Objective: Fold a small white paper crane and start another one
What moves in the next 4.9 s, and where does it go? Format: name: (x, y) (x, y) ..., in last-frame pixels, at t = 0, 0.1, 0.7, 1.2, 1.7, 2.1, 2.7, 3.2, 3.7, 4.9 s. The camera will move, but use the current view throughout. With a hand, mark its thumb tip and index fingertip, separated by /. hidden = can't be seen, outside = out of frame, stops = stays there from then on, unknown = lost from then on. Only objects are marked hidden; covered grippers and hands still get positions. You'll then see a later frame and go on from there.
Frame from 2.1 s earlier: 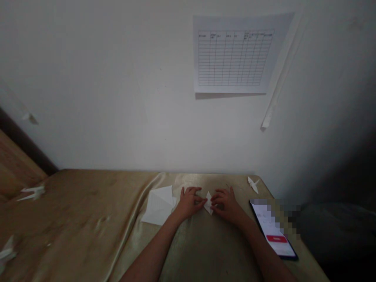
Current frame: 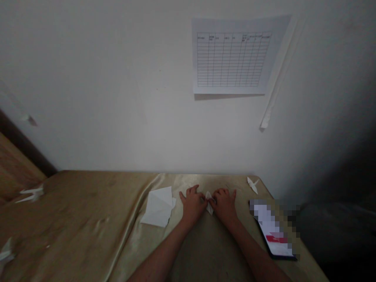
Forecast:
left hand: (206, 200)/(206, 200) (206, 201)/(206, 200) (205, 201)/(205, 199) (206, 201)/(206, 199) (205, 201)/(205, 198) (204, 202)/(205, 199) (205, 203)/(206, 201) (206, 207)/(205, 199) (208, 214)/(206, 198) (207, 215)/(205, 199)
right hand: (210, 198)/(211, 199) (211, 198)/(212, 199) (214, 201)/(212, 199) (212, 199)/(213, 199) (213, 201)/(213, 197) (213, 203)/(212, 198) (213, 205)/(211, 201) (213, 206)/(211, 201) (212, 205)/(211, 201) (212, 201)/(212, 201)

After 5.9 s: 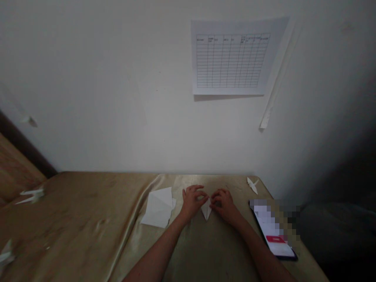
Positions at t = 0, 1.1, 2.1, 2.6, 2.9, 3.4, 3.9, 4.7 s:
left hand: (207, 198)/(207, 198) (208, 200)/(207, 199) (207, 197)/(208, 197) (207, 195)/(209, 192) (203, 197)/(206, 195) (204, 204)/(206, 200) stops

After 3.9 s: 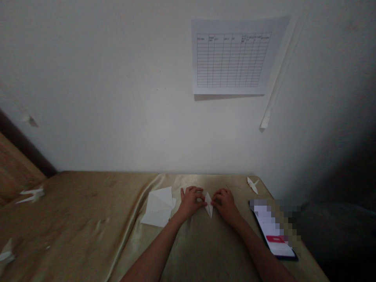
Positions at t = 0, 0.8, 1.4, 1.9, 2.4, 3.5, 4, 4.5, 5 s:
left hand: (206, 204)/(205, 202) (207, 205)/(204, 203) (205, 201)/(204, 199) (205, 201)/(204, 198) (205, 202)/(207, 199) (204, 202)/(206, 195) (205, 207)/(206, 199) (206, 212)/(205, 200) (206, 213)/(206, 200)
right hand: (212, 202)/(212, 202) (211, 205)/(211, 203) (212, 201)/(211, 201) (212, 201)/(212, 199) (211, 202)/(211, 200) (213, 202)/(209, 194) (212, 205)/(207, 199) (211, 211)/(208, 198) (211, 217)/(208, 198)

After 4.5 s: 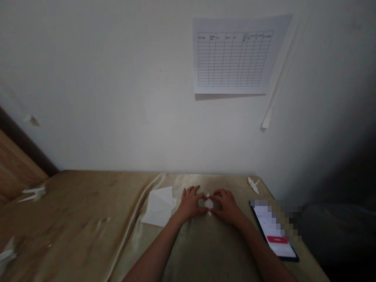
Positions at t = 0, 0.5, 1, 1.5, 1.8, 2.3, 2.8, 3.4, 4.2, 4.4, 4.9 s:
left hand: (207, 212)/(206, 199) (206, 213)/(206, 200) (208, 215)/(206, 199) (206, 209)/(206, 200) (204, 204)/(206, 200) (205, 206)/(205, 200) (206, 213)/(206, 200) (208, 219)/(206, 200) (206, 216)/(206, 201) (206, 219)/(206, 199) (208, 220)/(207, 198)
right hand: (212, 211)/(209, 198) (211, 217)/(209, 198) (212, 219)/(209, 198) (212, 209)/(209, 198) (215, 203)/(209, 197) (215, 203)/(209, 197) (214, 205)/(209, 197) (214, 207)/(209, 197) (213, 217)/(210, 199) (210, 220)/(209, 197) (215, 203)/(210, 200)

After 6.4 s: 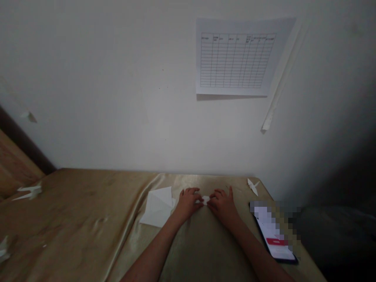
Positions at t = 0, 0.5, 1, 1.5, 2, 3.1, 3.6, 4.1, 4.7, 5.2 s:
right hand: (209, 204)/(207, 204) (209, 204)/(207, 203) (209, 202)/(208, 203) (209, 201)/(207, 202) (210, 202)/(209, 202) (209, 202)/(208, 199) (211, 202)/(206, 199) (215, 204)/(205, 197) stops

